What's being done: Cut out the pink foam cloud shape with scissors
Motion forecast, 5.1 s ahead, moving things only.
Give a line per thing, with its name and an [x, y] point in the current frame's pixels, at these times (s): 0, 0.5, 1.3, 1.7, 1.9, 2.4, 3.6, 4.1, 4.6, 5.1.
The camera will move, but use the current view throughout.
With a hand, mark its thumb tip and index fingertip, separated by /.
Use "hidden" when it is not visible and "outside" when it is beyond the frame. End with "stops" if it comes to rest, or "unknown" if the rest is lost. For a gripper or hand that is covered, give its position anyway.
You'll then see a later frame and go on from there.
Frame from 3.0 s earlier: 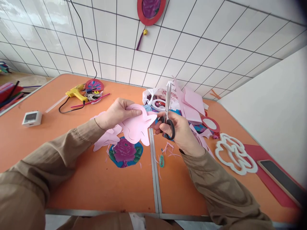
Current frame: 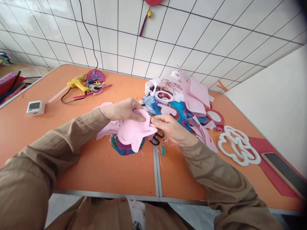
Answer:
pink foam cloud shape: [134, 131] [136, 134] [135, 129] [143, 119] [150, 106] [149, 105] [146, 86] [132, 74] [131, 75] [133, 80]
black-handled scissors: [156, 135] [156, 135] [156, 135] [156, 135] [156, 135] [156, 135] [151, 129] [151, 125] [165, 113] [166, 115]
pink foam cloud outline: [135, 131] [137, 134] [136, 129] [129, 137] [128, 133] stops
left hand: [147, 123]/[144, 123] [148, 126]/[143, 125] [144, 120]/[139, 119] [147, 107]/[138, 110] [141, 83]/[138, 102] [151, 105]/[148, 105] [143, 88]/[143, 83] [135, 79]/[131, 79] [134, 79]/[130, 81] [136, 83]/[131, 84]
right hand: [149, 119]/[153, 133] [149, 127]/[153, 134] [147, 126]/[154, 133] [155, 118]/[163, 125] [163, 111]/[167, 118] [162, 110]/[165, 118] [154, 136]/[152, 131] [155, 132]/[152, 129] [160, 117]/[162, 120] [160, 121]/[166, 118]

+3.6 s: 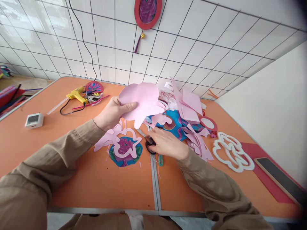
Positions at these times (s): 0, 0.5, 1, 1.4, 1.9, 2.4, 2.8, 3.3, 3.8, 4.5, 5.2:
pink foam cloud shape: [141, 101] [129, 90] [128, 91] [129, 94] [131, 95] [134, 94] [133, 93] [143, 105] [146, 109] stops
black-handled scissors: [148, 139] [147, 135] [160, 125] [160, 126] [173, 106] [167, 114] [162, 119] [167, 119] [165, 120] stops
left hand: [139, 103]/[138, 98] [131, 94]/[128, 94] [130, 95]/[127, 96] [132, 98]/[128, 97] [131, 96]/[129, 97] [135, 97]/[132, 98] [136, 97]/[132, 97] [141, 107]/[139, 108] [142, 109]/[138, 107] [143, 111]/[141, 114] [145, 114]/[140, 127]
right hand: [152, 145]/[149, 141] [152, 142]/[149, 139] [155, 127]/[158, 130] [156, 131]/[162, 129] [184, 114]/[171, 113] unknown

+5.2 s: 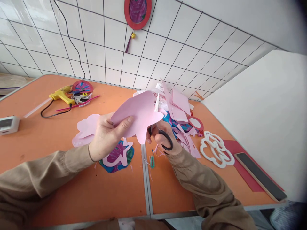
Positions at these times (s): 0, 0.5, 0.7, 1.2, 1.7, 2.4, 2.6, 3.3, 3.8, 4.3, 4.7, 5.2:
pink foam cloud shape: [136, 114] [136, 116] [136, 116] [134, 117] [135, 117] [134, 117] [135, 117] [135, 120] stops
left hand: [135, 118]/[130, 130] [135, 119]/[130, 131] [135, 120]/[133, 129] [134, 121]/[134, 128] [136, 121]/[133, 129] [134, 120]/[129, 132] [135, 121]/[131, 132] [136, 123]/[135, 130] [135, 124]/[135, 130] stops
right hand: [155, 140]/[146, 132] [155, 139]/[147, 135] [154, 138]/[147, 136] [153, 138]/[147, 137] [153, 138]/[145, 135] [154, 139]/[149, 138] [153, 139]/[149, 137] [153, 140]/[146, 136] [152, 141]/[144, 136] [152, 140]/[145, 137] [150, 138]/[146, 139] [150, 138]/[147, 138]

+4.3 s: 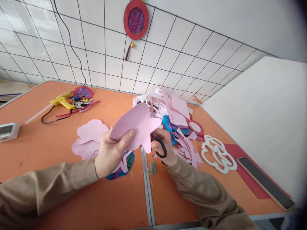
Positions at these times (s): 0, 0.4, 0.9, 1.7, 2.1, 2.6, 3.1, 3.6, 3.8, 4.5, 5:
pink foam cloud shape: [134, 127] [134, 126] [134, 126] [134, 126] [133, 126] [133, 124] [132, 115] [125, 115] [123, 117] [123, 113] [125, 110]
black-handled scissors: [153, 133] [153, 133] [152, 133] [152, 133] [152, 132] [153, 131] [145, 139] [139, 157] [140, 154] [139, 151] [140, 146]
left hand: [135, 130]/[135, 137] [136, 130]/[137, 138] [136, 130]/[137, 138] [136, 129]/[136, 137] [136, 129]/[136, 138] [135, 127]/[133, 135] [130, 118]/[130, 112] [126, 118]/[124, 117] [124, 120]/[124, 119] [122, 116]/[122, 110] [125, 119]/[126, 108]
right hand: [152, 146]/[145, 143] [150, 145]/[147, 145] [150, 144]/[147, 143] [149, 143]/[148, 143] [148, 142]/[148, 144] [148, 140]/[147, 140] [134, 142]/[137, 136] [143, 170]/[149, 160] [142, 164]/[147, 156] [139, 158]/[143, 150] [139, 150]/[138, 142]

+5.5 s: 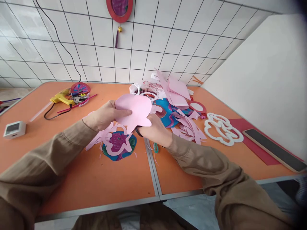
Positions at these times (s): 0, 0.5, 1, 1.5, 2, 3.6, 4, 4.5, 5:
pink foam cloud shape: [134, 111] [128, 103] [114, 92] [116, 93] [120, 96] [120, 99] [126, 108] [135, 120] [145, 104]
black-handled scissors: [139, 131] [138, 123] [125, 117] [125, 117] [125, 117] [125, 117] [125, 117] [125, 117] [142, 140]
pink foam scraps: [133, 117] [133, 117] [143, 126] [144, 128] [143, 132] [156, 123] hidden hidden hidden
left hand: [134, 113]/[133, 111] [129, 105]/[127, 104] [117, 96]/[116, 89] [117, 97]/[117, 92] [118, 100]/[119, 95] [121, 103]/[121, 100] [127, 110]/[129, 108] [135, 122]/[134, 122] [144, 132]/[142, 131]
right hand: [135, 125]/[134, 125] [129, 123]/[130, 117] [141, 124]/[139, 122] [143, 125]/[143, 126] [146, 126]/[143, 129] [160, 122]/[159, 126] [163, 114]/[166, 115] [137, 118]/[148, 119] [151, 104]/[153, 105]

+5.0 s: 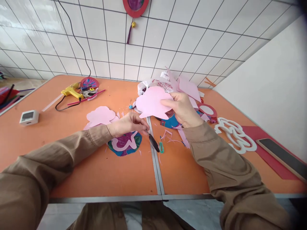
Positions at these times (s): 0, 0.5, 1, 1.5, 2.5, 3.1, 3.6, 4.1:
pink foam cloud shape: [153, 102] [149, 105] [157, 95] [154, 98] [148, 110] [148, 106] [148, 106] [150, 104]
black-handled scissors: [150, 137] [156, 138] [156, 135] stops
left hand: [151, 130]/[149, 129] [148, 141]/[157, 137] [140, 125]/[150, 113] [135, 89]/[141, 108] [147, 105]/[139, 116] [146, 106]/[142, 114] [150, 114]/[143, 118] unknown
right hand: [160, 102]/[162, 103] [155, 103]/[162, 106] [164, 95]/[169, 100] [161, 97]/[165, 101] [155, 104]/[160, 108] [157, 102]/[163, 108] [157, 102]/[162, 108] [157, 101]/[161, 106]

